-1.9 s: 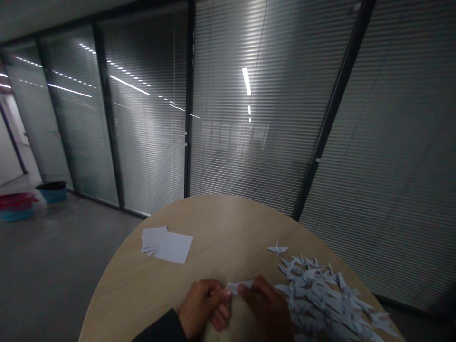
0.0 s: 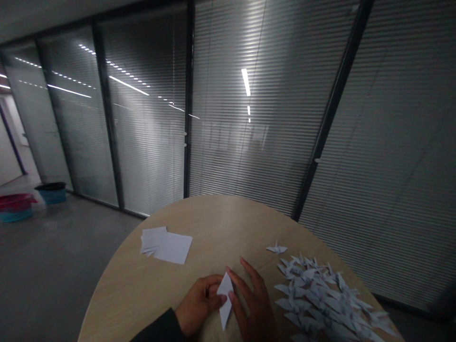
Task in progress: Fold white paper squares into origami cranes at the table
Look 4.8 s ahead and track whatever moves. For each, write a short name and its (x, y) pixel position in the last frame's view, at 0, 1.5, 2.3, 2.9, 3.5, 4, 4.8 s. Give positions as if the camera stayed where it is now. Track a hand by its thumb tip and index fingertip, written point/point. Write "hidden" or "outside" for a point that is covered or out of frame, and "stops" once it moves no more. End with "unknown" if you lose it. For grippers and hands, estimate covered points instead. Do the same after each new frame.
partly folded white paper: (225, 298) (222, 289) (217, 281) (219, 289) (228, 287) (229, 285) (236, 289)
left hand: (236, 300)/(238, 294) (228, 290)/(229, 283) (224, 277)/(223, 286) (227, 276)/(224, 293) (231, 284)/(226, 292) (229, 280)/(224, 295) (245, 307)/(238, 320)
right hand: (234, 290)/(227, 270) (233, 294)/(224, 276) (226, 302)/(219, 306) (233, 288)/(231, 291) (236, 286)/(236, 294) (236, 286)/(235, 294) (235, 286)/(236, 302)

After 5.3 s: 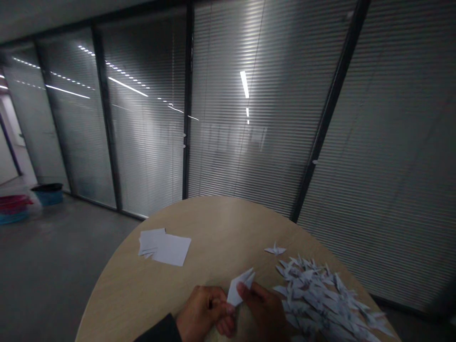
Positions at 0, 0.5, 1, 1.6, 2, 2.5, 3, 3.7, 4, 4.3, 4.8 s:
partly folded white paper: (239, 289) (225, 311) (226, 298) (223, 290) (221, 289) (224, 292) (226, 294) (218, 292) (221, 296) (224, 298) (223, 293)
left hand: (241, 305)/(229, 317) (235, 299)/(234, 290) (227, 281)/(224, 291) (221, 272)/(216, 282) (215, 269)/(214, 281) (218, 274)/(215, 285) (232, 294)/(223, 279) (231, 289)/(221, 278) (232, 295)/(224, 289) (231, 294)/(226, 292) (224, 283)/(225, 281)
right hand: (236, 281)/(240, 305) (220, 300)/(224, 316) (228, 291)/(227, 304) (224, 293)/(223, 300) (224, 290)/(222, 310) (226, 295)/(228, 314) unknown

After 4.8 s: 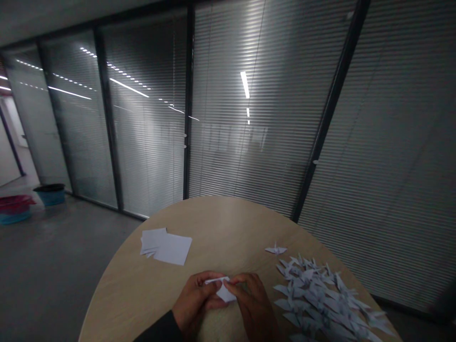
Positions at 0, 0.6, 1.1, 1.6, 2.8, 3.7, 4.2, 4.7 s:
left hand: (225, 281)/(226, 279) (228, 280)/(229, 283) (229, 282)/(228, 282) (229, 281)/(229, 283) (225, 280)/(222, 274) (228, 283)/(215, 273) (226, 280)/(221, 270) (228, 281)/(229, 286)
right hand: (238, 290)/(223, 286) (235, 281)/(232, 281) (230, 287)/(230, 295) (232, 289)/(232, 296) (233, 289)/(232, 297) (235, 283)/(232, 297) (236, 285)/(234, 298) (236, 283)/(233, 289)

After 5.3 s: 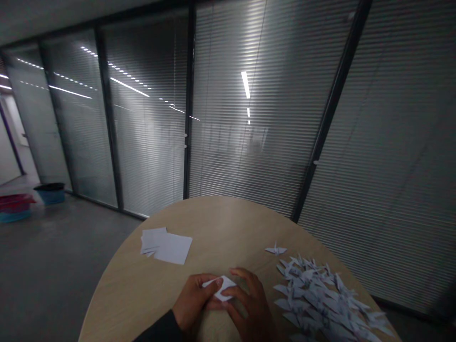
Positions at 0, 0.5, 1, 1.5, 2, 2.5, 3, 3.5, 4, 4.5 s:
left hand: (227, 281)/(228, 291) (229, 282)/(229, 290) (231, 284)/(233, 292) (234, 294)/(234, 293) (231, 287)/(228, 294) (228, 282)/(227, 294) (230, 283)/(229, 296) (228, 282)/(229, 291) (211, 258)/(217, 261) (227, 279)/(227, 280)
right hand: (228, 296)/(224, 295) (228, 298)/(225, 299) (231, 295)/(232, 297) (233, 292)/(242, 289) (231, 291)/(236, 280) (232, 291)/(235, 279) (231, 294)/(235, 288) (234, 292)/(231, 284) (236, 282)/(233, 280) (239, 290)/(227, 290)

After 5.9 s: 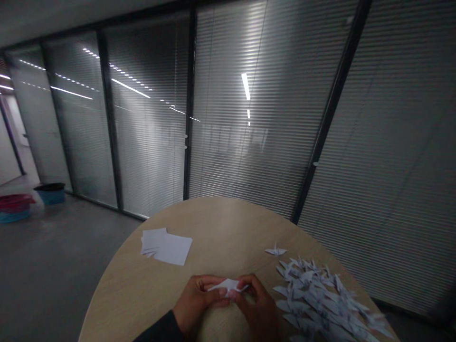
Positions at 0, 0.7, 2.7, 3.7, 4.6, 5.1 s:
partly folded white paper: (228, 285) (230, 289) (230, 289) (233, 284) (227, 290) (226, 296)
left hand: (230, 291)/(231, 287) (234, 301)/(231, 288) (234, 298)/(225, 286) (225, 282)/(219, 255) (232, 291)/(230, 295) (232, 293)/(231, 301)
right hand: (233, 289)/(237, 289) (232, 290)/(238, 291) (227, 293)/(231, 293) (232, 288)/(230, 297) (232, 292)/(231, 283) (236, 288)/(226, 295)

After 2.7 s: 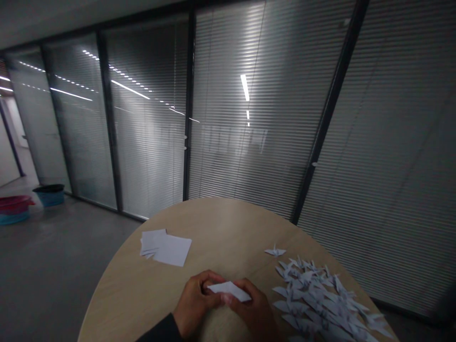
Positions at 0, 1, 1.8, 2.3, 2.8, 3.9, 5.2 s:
left hand: (233, 299)/(224, 286) (224, 282)/(218, 256) (231, 292)/(230, 296) (231, 294)/(231, 301) (225, 288)/(229, 291) (228, 287)/(228, 286) (230, 287)/(231, 295)
right hand: (226, 294)/(230, 293) (232, 288)/(230, 298) (231, 293)/(230, 284) (235, 289)/(225, 296) (237, 295)/(221, 291) (235, 289)/(225, 292) (232, 288)/(230, 302)

